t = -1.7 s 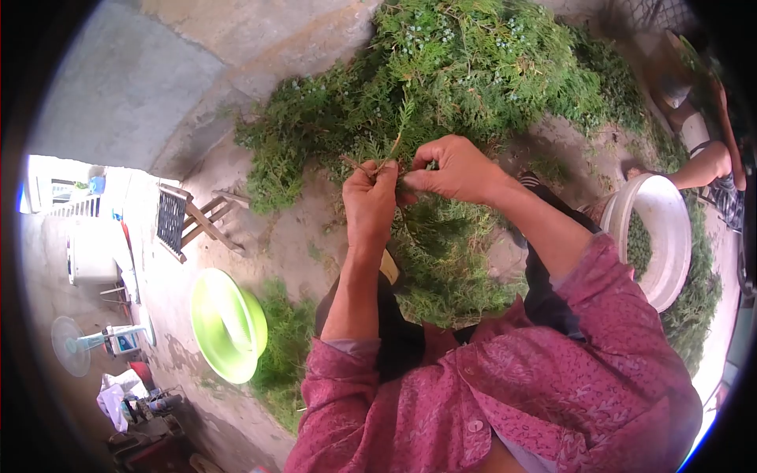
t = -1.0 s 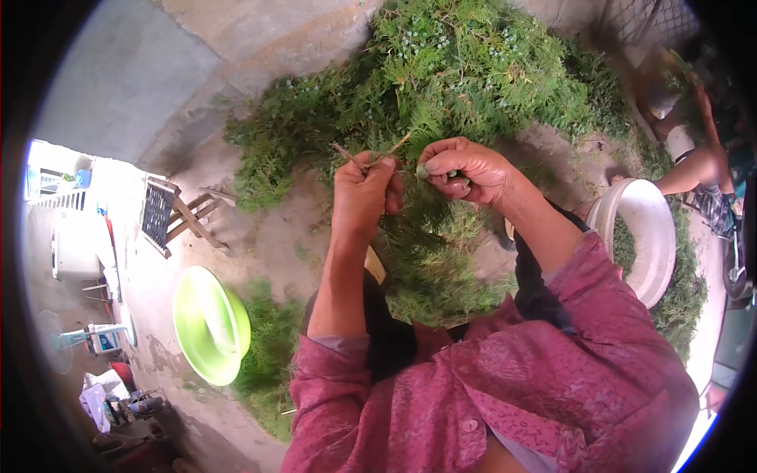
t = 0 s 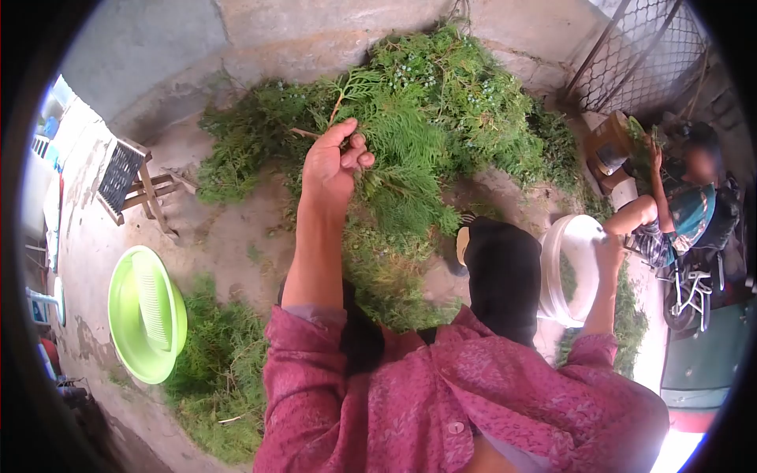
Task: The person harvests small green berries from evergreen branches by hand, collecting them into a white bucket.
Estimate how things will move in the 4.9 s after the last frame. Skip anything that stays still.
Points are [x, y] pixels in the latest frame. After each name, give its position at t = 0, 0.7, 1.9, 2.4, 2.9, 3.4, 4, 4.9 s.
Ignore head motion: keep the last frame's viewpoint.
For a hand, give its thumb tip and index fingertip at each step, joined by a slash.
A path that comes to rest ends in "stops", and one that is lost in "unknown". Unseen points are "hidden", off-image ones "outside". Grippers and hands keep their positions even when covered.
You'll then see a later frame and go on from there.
evergreen branch with forked stem: [384, 160] [395, 144] [420, 162] [425, 159] [431, 169] [413, 165] [409, 176] [408, 164]
left hand: [353, 120]/[350, 128] [379, 120]/[382, 131] [413, 134]/[414, 136] [418, 137]/[416, 133] [418, 147]/[412, 128] [400, 144]/[392, 131] [399, 150]/[390, 133] [425, 153]/[397, 118]
right hand: [595, 242]/[604, 233] [418, 181]/[418, 161] [439, 173]/[435, 162] [440, 168]/[439, 160] [447, 165]/[442, 168] [428, 171]/[426, 157] [426, 184]/[425, 187] [429, 171]/[407, 157]

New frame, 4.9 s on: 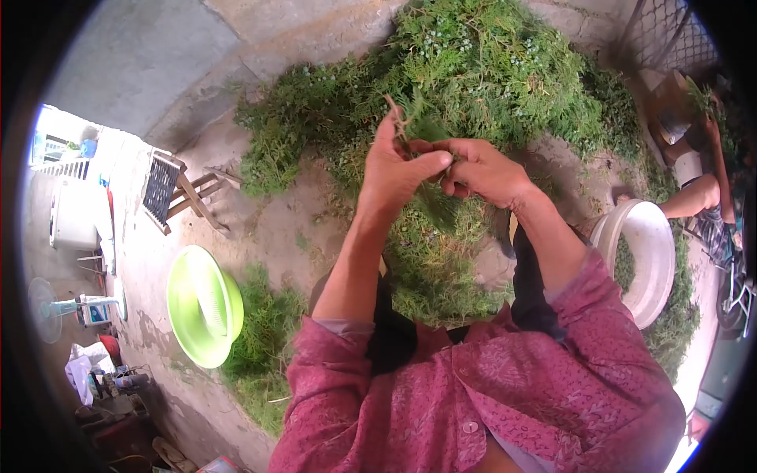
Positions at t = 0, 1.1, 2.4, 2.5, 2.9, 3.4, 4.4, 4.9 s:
evergreen branch with forked stem: [426, 166] [404, 167] [440, 163] [419, 147] [425, 133] [424, 135] [381, 121] [256, 240]
left hand: [442, 152]/[408, 109] [392, 136]/[376, 122] [411, 174]/[413, 169] [395, 156]/[395, 158] [412, 149]/[415, 155] [396, 149]/[397, 158] [368, 136]/[382, 152] [251, 266]/[255, 277]
right hand: [451, 173]/[427, 153] [422, 178]/[431, 168] [485, 108]/[480, 120] [508, 90]/[502, 96] [429, 164]/[437, 153] [479, 103]/[481, 107] [466, 158]/[459, 164] [544, 110]/[532, 119]

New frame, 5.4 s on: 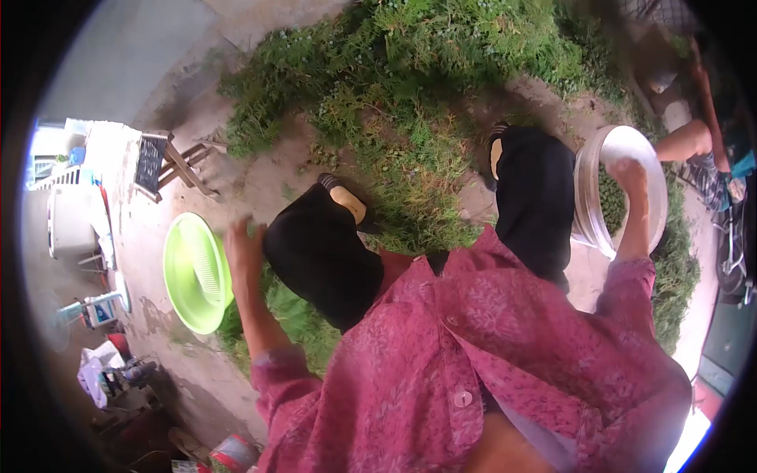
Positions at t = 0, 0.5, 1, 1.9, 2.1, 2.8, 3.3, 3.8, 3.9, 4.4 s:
left hand: [259, 229]/[247, 219] [369, 154]/[362, 141] [385, 172]/[387, 147] [381, 153]/[385, 161] [378, 157]/[374, 167] [373, 200]/[381, 191] [373, 194]/[378, 189] stops
right hand: [620, 153]/[623, 151] [448, 118]/[447, 114] [420, 154]/[418, 152] [377, 151]/[377, 155] [376, 155]/[376, 156] [407, 164]/[406, 163] [409, 162]/[408, 162] [407, 168]/[404, 168] [405, 165]/[403, 166] [384, 164]/[383, 162]

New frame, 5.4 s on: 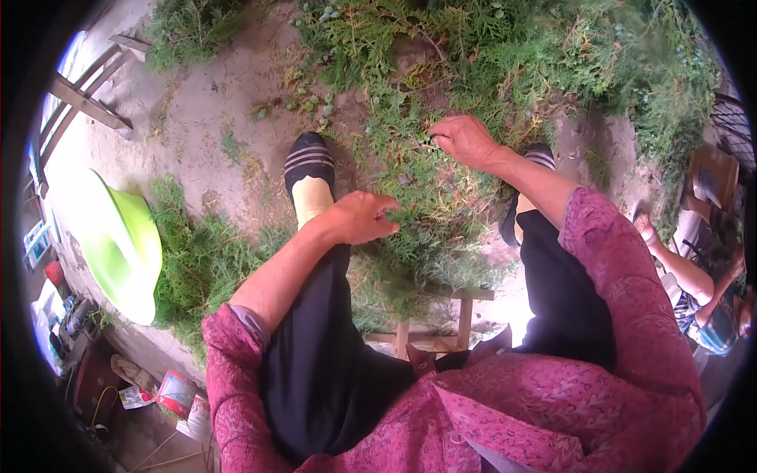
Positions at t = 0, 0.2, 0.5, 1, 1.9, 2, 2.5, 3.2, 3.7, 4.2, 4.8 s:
small berry sprig: hidden [430, 140] [426, 148] [393, 165] [408, 181] [409, 178] [400, 180] [394, 189] [388, 168] hidden hidden
left hand: [395, 229]/[394, 208] [394, 228]/[395, 208] [396, 220]/[393, 201] [391, 176]/[377, 175] [397, 188]/[392, 193] [400, 189]/[395, 195] [400, 189]/[393, 195] [385, 187]/[381, 196] [380, 166]/[379, 174] [364, 159]/[362, 167] [404, 384]/[393, 369]
right hand: [438, 139]/[434, 135] [441, 148]/[435, 140] [431, 155]/[433, 151] [403, 174]/[407, 171] [411, 153]/[402, 157] [406, 158]/[396, 165] [405, 179]/[394, 173] [440, 164]/[433, 170] [399, 188]/[389, 177] [411, 195]/[418, 207] [682, 341]/[684, 329]

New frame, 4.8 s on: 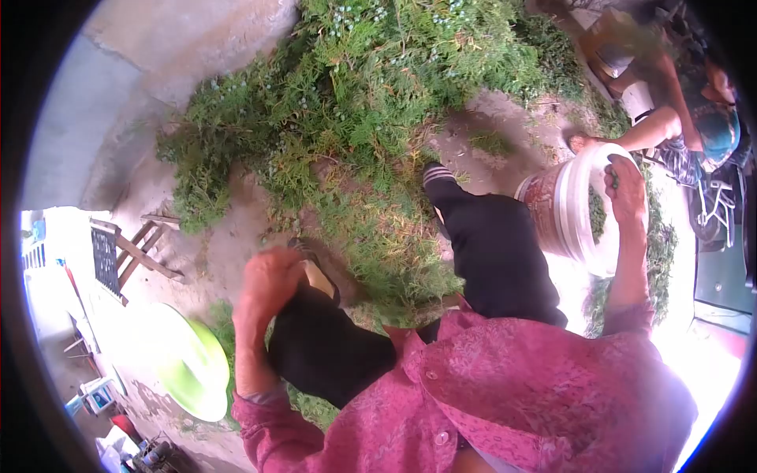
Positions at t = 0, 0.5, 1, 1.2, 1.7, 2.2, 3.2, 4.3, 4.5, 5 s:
evergreen branch with berry clusters: [310, 148] [310, 148] [310, 148] [310, 148] [310, 148] [301, 164] [300, 163] [321, 160] stops
left hand: [299, 264]/[296, 262] [362, 296]/[361, 300] [358, 307]/[355, 286] [321, 325]/[317, 299] [271, 327]/[265, 304] [284, 325]/[281, 297] [263, 184]/[258, 177] [310, 179]/[315, 167] [316, 173]/[322, 170] [309, 178]/[314, 183]
right hand: [610, 162]/[605, 154] [576, 178]/[577, 174] [339, 210]/[339, 205] [293, 233]/[287, 233] [292, 225]/[292, 223] [316, 166]/[321, 155] [334, 228]/[323, 216] [358, 112]/[352, 82] [371, 108]/[362, 92] [407, 56]/[405, 54]

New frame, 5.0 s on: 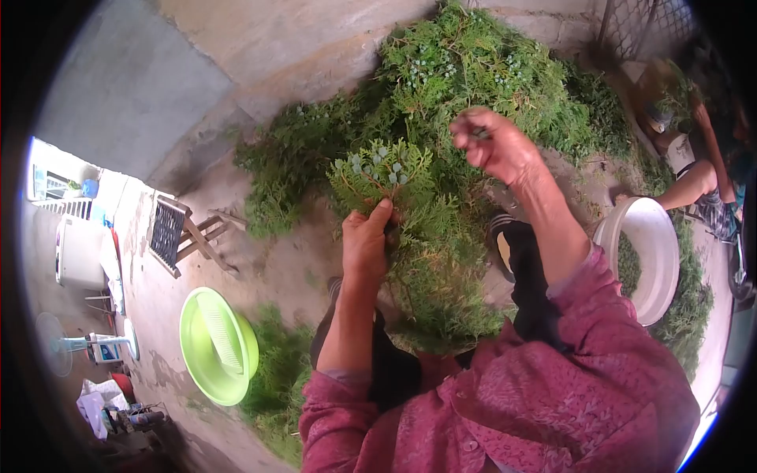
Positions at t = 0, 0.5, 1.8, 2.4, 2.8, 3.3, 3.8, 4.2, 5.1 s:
evergreen branch with berry clusters: [394, 195] [395, 205] [398, 207] [411, 209] [404, 204] [368, 213] [377, 215] [388, 207] [383, 212]
handful of green berries: [478, 132] [413, 178] [462, 132] [443, 170] [440, 183] [437, 201] hidden hidden [436, 202]
left hand: [386, 200]/[390, 204] [394, 202]/[397, 204] [392, 209]/[393, 210] [405, 212]/[407, 210] [393, 204]/[398, 203] [349, 196]/[356, 198] [360, 191]/[381, 188] [406, 216]/[404, 195] [394, 218]/[385, 199]
right hand: [465, 119]/[464, 117] [409, 191]/[410, 173] [464, 119]/[460, 122] [425, 185]/[427, 177] [427, 154]/[431, 159] [409, 188]/[406, 189] [401, 208]/[399, 201] [411, 195]/[415, 188] [422, 186]/[418, 190]

